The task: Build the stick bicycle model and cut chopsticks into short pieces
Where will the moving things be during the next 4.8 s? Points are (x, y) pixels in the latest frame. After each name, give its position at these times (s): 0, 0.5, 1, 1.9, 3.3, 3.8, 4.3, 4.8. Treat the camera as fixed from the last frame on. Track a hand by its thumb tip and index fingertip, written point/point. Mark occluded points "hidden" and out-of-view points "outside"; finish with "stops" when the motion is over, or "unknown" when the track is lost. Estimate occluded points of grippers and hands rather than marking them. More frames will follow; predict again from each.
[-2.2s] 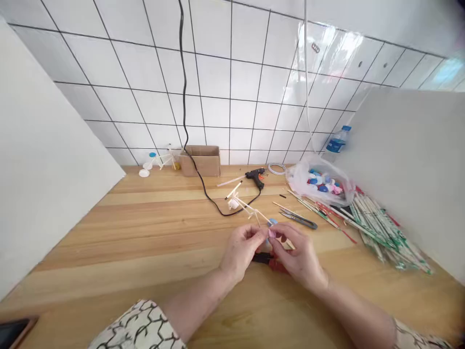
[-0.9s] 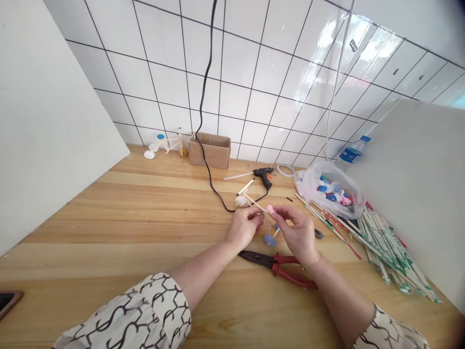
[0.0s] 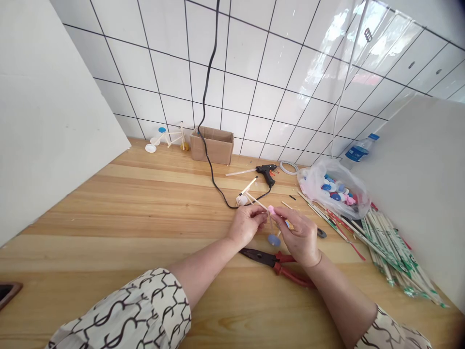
stick bicycle model with bottle-cap wheels: (263, 210) (263, 210) (262, 209) (261, 209) (262, 209) (260, 211) (266, 216) (270, 219)
left hand: (271, 215)/(271, 219) (273, 214)/(273, 219) (273, 214)/(272, 219) (272, 216)/(272, 220) (269, 215)/(274, 216) (266, 215)/(269, 212) (265, 217)/(273, 217) (269, 220)/(279, 225)
right hand: (274, 215)/(270, 212) (275, 219)/(266, 213) (273, 219)/(263, 216) (272, 219)/(265, 217) (274, 211)/(275, 211) (274, 214)/(270, 216) (273, 219)/(272, 218) (276, 222)/(278, 225)

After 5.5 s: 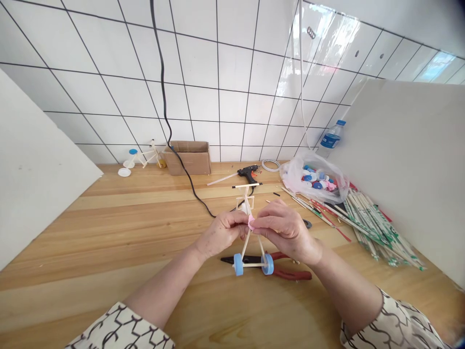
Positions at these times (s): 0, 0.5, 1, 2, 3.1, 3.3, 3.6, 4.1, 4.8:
stick bicycle model with bottle-cap wheels: (250, 225) (251, 226) (251, 227) (249, 223) (249, 221) (247, 217) (248, 216) (248, 216) (244, 217)
left hand: (252, 229)/(261, 233) (251, 229)/(260, 232) (256, 230)/(261, 239) (252, 225)/(258, 229) (251, 223)/(260, 226) (250, 218)/(257, 221) (252, 221)/(261, 224) (252, 222)/(261, 226) (247, 223)/(255, 219)
right hand: (255, 228)/(249, 230) (255, 229)/(249, 228) (255, 232)/(251, 233) (256, 230)/(251, 225) (258, 226)/(256, 224) (256, 221)/(259, 215) (257, 221)/(257, 223) (256, 219)/(259, 226) (252, 223)/(252, 220)

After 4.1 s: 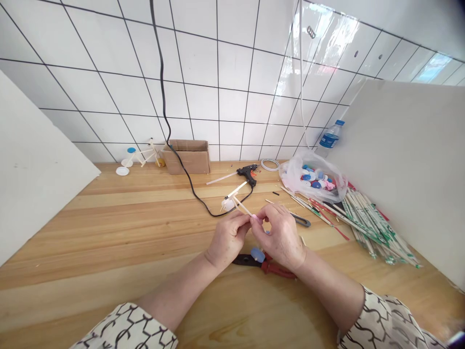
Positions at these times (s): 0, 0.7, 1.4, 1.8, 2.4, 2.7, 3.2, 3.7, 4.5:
stick bicycle model with bottle-cap wheels: (248, 215) (244, 216) (239, 211) (240, 212) (241, 216) (241, 216) (241, 215) (243, 216) (245, 217)
small pink seat piece: (256, 219) (247, 214) stops
left hand: (252, 220)/(261, 224) (247, 221)/(255, 218) (245, 216)/(252, 215) (245, 217)/(252, 215) (244, 218)/(250, 219) (244, 219)/(250, 217) (247, 216)/(254, 218) stops
right hand: (256, 217)/(259, 225) (252, 222)/(251, 219) (248, 212)/(249, 215) (247, 213)/(248, 215) (249, 217)/(248, 219) (250, 217)/(246, 217) (249, 215)/(247, 218) stops

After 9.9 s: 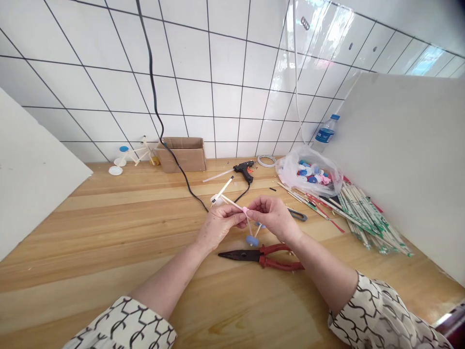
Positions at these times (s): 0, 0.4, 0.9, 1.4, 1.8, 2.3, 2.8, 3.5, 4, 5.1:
left hand: (250, 215)/(249, 214) (250, 215)/(250, 213) (247, 213)/(248, 210) (250, 213)/(249, 212) (249, 214)/(247, 210) (249, 212)/(247, 212) (250, 213)/(248, 213) (243, 209)/(243, 211) (242, 208)/(241, 210) (242, 207)/(239, 208)
right hand: (243, 210)/(247, 212) (245, 208)/(247, 212) (245, 211)/(246, 207) (246, 213)/(245, 212) (247, 214)/(244, 213) (247, 211)/(246, 213) (247, 212)/(246, 213) (248, 207)/(249, 209) (245, 216)/(242, 217) (243, 215)/(237, 213)

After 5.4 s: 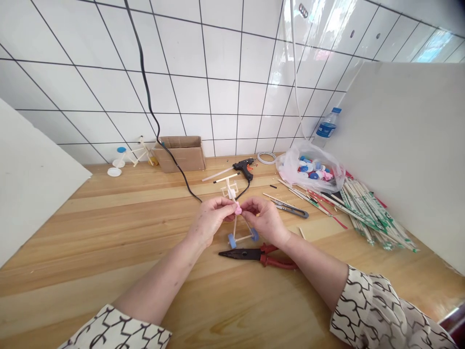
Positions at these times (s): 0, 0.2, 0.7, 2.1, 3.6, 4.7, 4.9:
small pink seat piece: (238, 209) (238, 209) (237, 211) (237, 209) (238, 209) (245, 205) (246, 201)
left hand: (242, 206)/(240, 208) (239, 201)/(239, 209) (242, 207)/(241, 206) (241, 206)/(237, 209) (240, 207)/(240, 205) (230, 200)/(225, 191) (228, 201)/(225, 197)
right hand: (240, 212)/(239, 211) (240, 213)/(239, 210) (238, 215)/(237, 213) (235, 212)/(237, 211) (236, 216)/(229, 212) (244, 210)/(242, 208) (247, 206)/(243, 204)

